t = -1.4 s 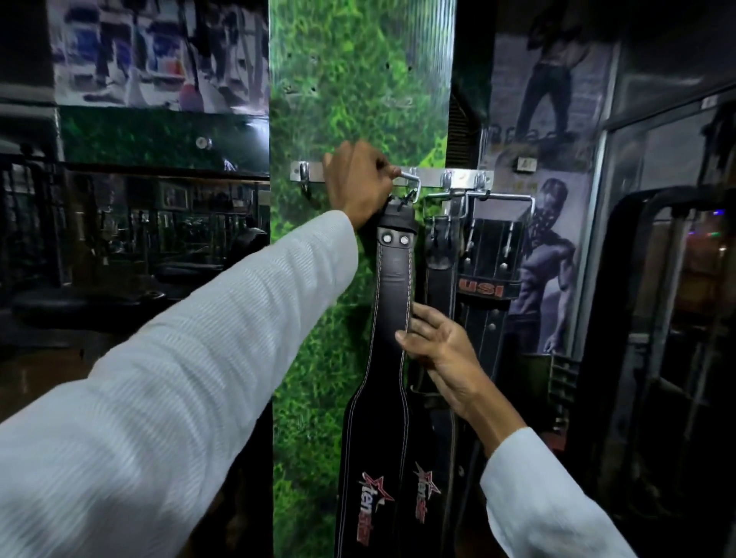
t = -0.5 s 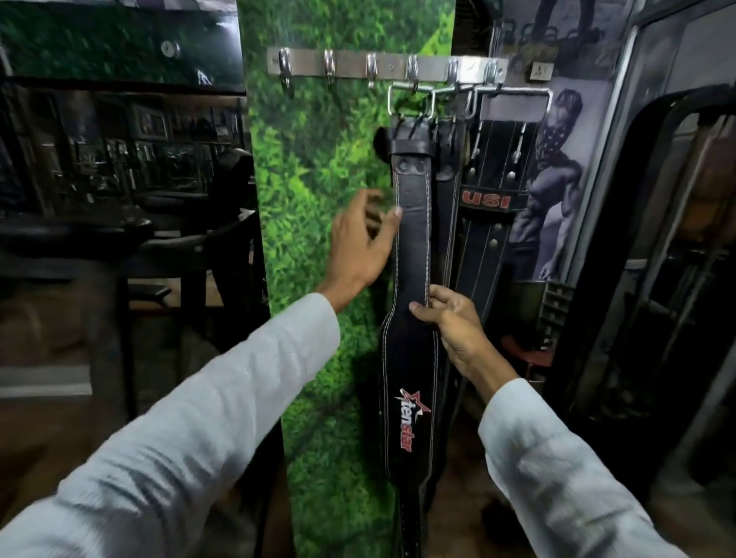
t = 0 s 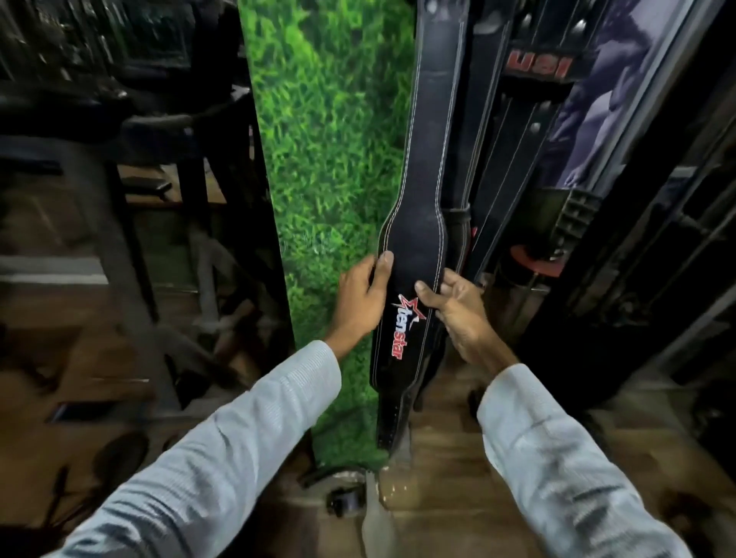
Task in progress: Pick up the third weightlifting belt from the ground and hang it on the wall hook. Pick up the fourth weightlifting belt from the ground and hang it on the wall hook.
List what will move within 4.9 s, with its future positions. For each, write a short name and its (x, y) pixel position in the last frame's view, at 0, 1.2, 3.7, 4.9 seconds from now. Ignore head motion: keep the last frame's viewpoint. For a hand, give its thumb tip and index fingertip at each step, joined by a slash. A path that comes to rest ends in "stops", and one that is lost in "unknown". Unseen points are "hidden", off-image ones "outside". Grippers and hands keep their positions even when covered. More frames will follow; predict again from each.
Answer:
black Iron Blast weightlifting belt: (293, 497) (293, 497) (296, 536) (244, 335)
left hand: (389, 256)/(387, 283) outside (322, 519)/(307, 518) (148, 304)/(202, 291)
right hand: (413, 291)/(416, 274) outside (324, 514)/(319, 516) (287, 460)/(296, 418)

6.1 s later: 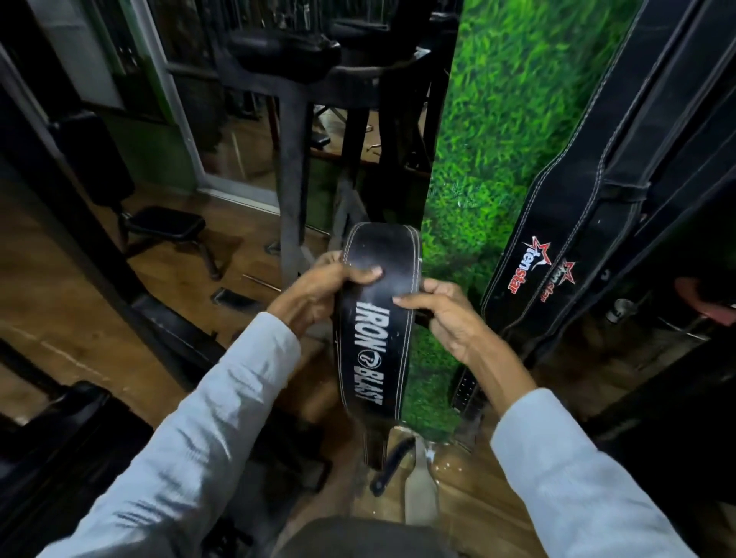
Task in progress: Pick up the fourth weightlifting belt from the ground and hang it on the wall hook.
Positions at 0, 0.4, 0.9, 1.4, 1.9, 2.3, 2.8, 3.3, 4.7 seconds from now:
black Iron Blast weightlifting belt: (376, 328) (398, 364) (382, 382) (401, 398) (382, 405) (384, 399) (384, 403) (422, 346) (478, 252)
left hand: (381, 277)/(381, 270) (402, 350)/(405, 338) (392, 311)/(399, 298) (406, 278)/(407, 249) (416, 290)/(400, 260) (412, 289)/(388, 274) (411, 276)/(392, 258) (462, 129)/(464, 119) (524, 9)/(530, 49)
right hand: (396, 303)/(393, 290) (414, 263)/(411, 260) (430, 269)/(417, 289) (404, 298)/(410, 288) (454, 232)/(428, 261) (445, 221)/(408, 261) (445, 233)/(444, 243) (504, 85)/(498, 98) (528, 108)/(544, 81)

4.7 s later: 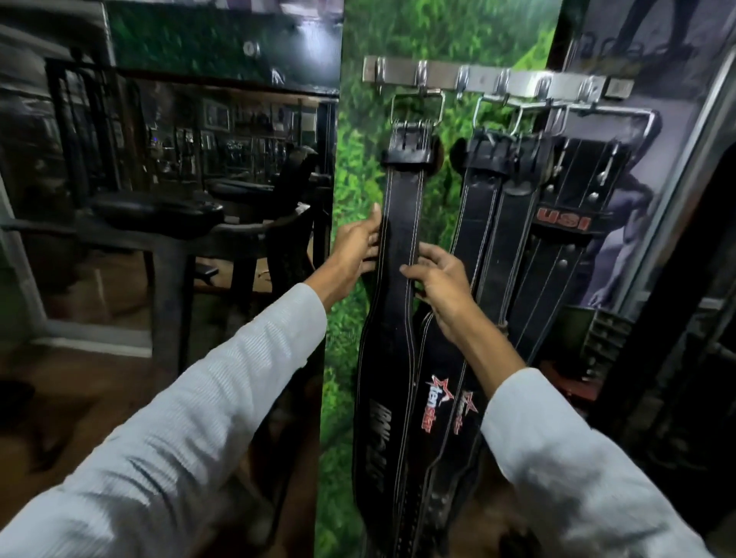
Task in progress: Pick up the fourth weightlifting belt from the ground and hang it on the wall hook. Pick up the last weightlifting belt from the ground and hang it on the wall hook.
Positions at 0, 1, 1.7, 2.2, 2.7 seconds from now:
black Iron Blast weightlifting belt: (385, 397) (363, 439) stops
left hand: (381, 205)/(392, 228) outside unknown
right hand: (402, 275)/(408, 252) outside outside outside outside

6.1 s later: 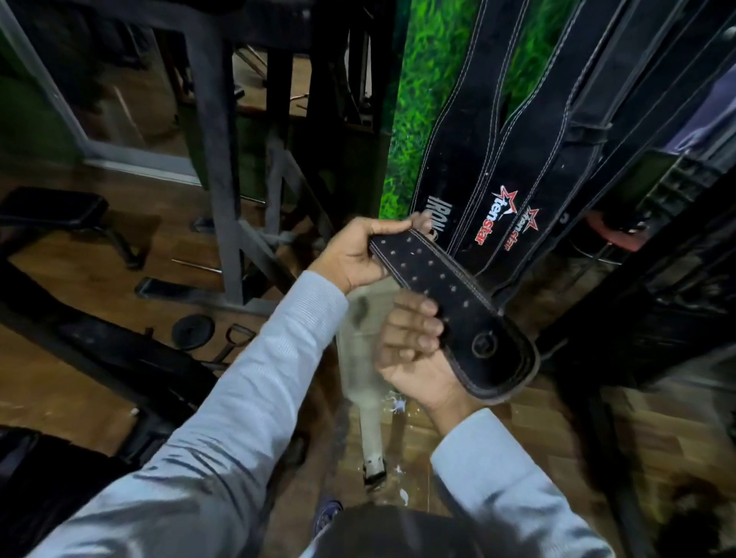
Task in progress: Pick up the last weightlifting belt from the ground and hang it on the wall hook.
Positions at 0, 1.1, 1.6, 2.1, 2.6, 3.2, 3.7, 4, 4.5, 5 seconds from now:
black USI Universal weightlifting belt with beige lining: (368, 334) (390, 246) (363, 248) (360, 253) (331, 291) (336, 329) (384, 368) (391, 378) (378, 366) (375, 384)
left hand: (412, 232)/(426, 217) (379, 261)/(388, 251) (352, 286)/(357, 276) (355, 257)/(348, 237) (306, 209)/(295, 184) (315, 208)/(313, 230) (364, 259)/(357, 234) (363, 178)/(356, 167) (399, 218)/(384, 220) (393, 224)/(395, 196)

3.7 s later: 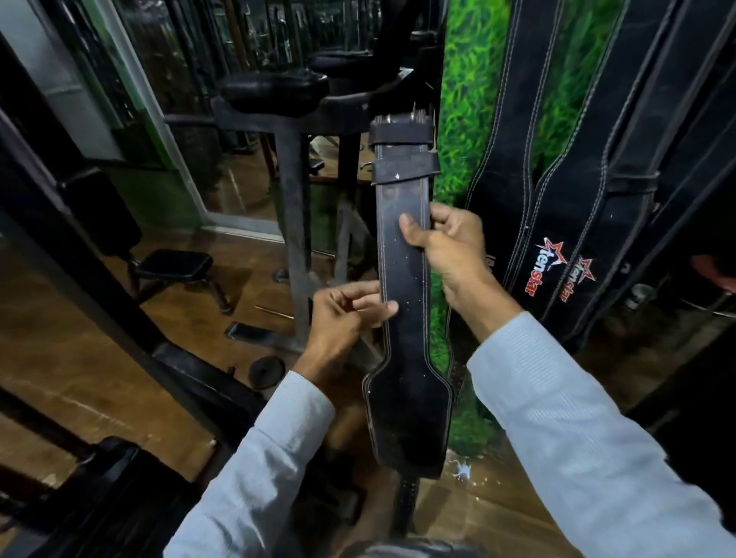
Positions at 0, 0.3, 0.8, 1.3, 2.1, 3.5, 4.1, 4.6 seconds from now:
black USI Universal weightlifting belt with beige lining: (408, 414) (413, 424) (398, 410) (392, 427) (431, 397) (406, 358) (441, 278) (461, 250)
left hand: (393, 310)/(388, 287) (387, 241)/(382, 231) (423, 273)/(410, 275) (417, 279)/(419, 255) (403, 150)/(400, 153) (452, 83)/(439, 95) outside outside
right hand: (401, 224)/(402, 213) (390, 272)/(389, 259) (438, 158)/(422, 194) (442, 148)/(401, 198) (451, 135)/(446, 144) (479, 171)/(456, 165) outside/(490, 11) outside

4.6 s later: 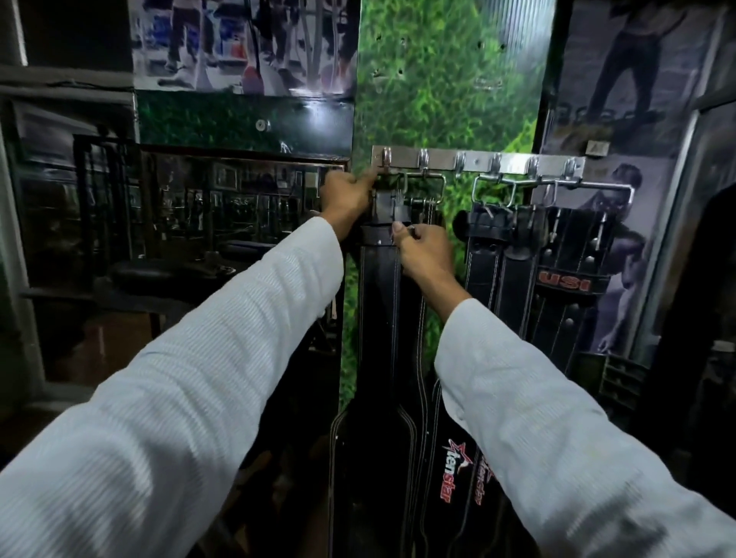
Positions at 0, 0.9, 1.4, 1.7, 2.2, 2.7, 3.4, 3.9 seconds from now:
black USI Universal weightlifting belt with beige lining: (374, 477) (350, 549) outside outside outside outside outside outside
left hand: (377, 162)/(368, 193) (376, 333)/(371, 334) (385, 446)/(362, 448) (409, 519)/(356, 510) outside outside outside outside
right hand: (389, 219)/(397, 250) (382, 392)/(380, 378) (397, 506)/(396, 484) (445, 557)/(444, 537) outside outside outside outside

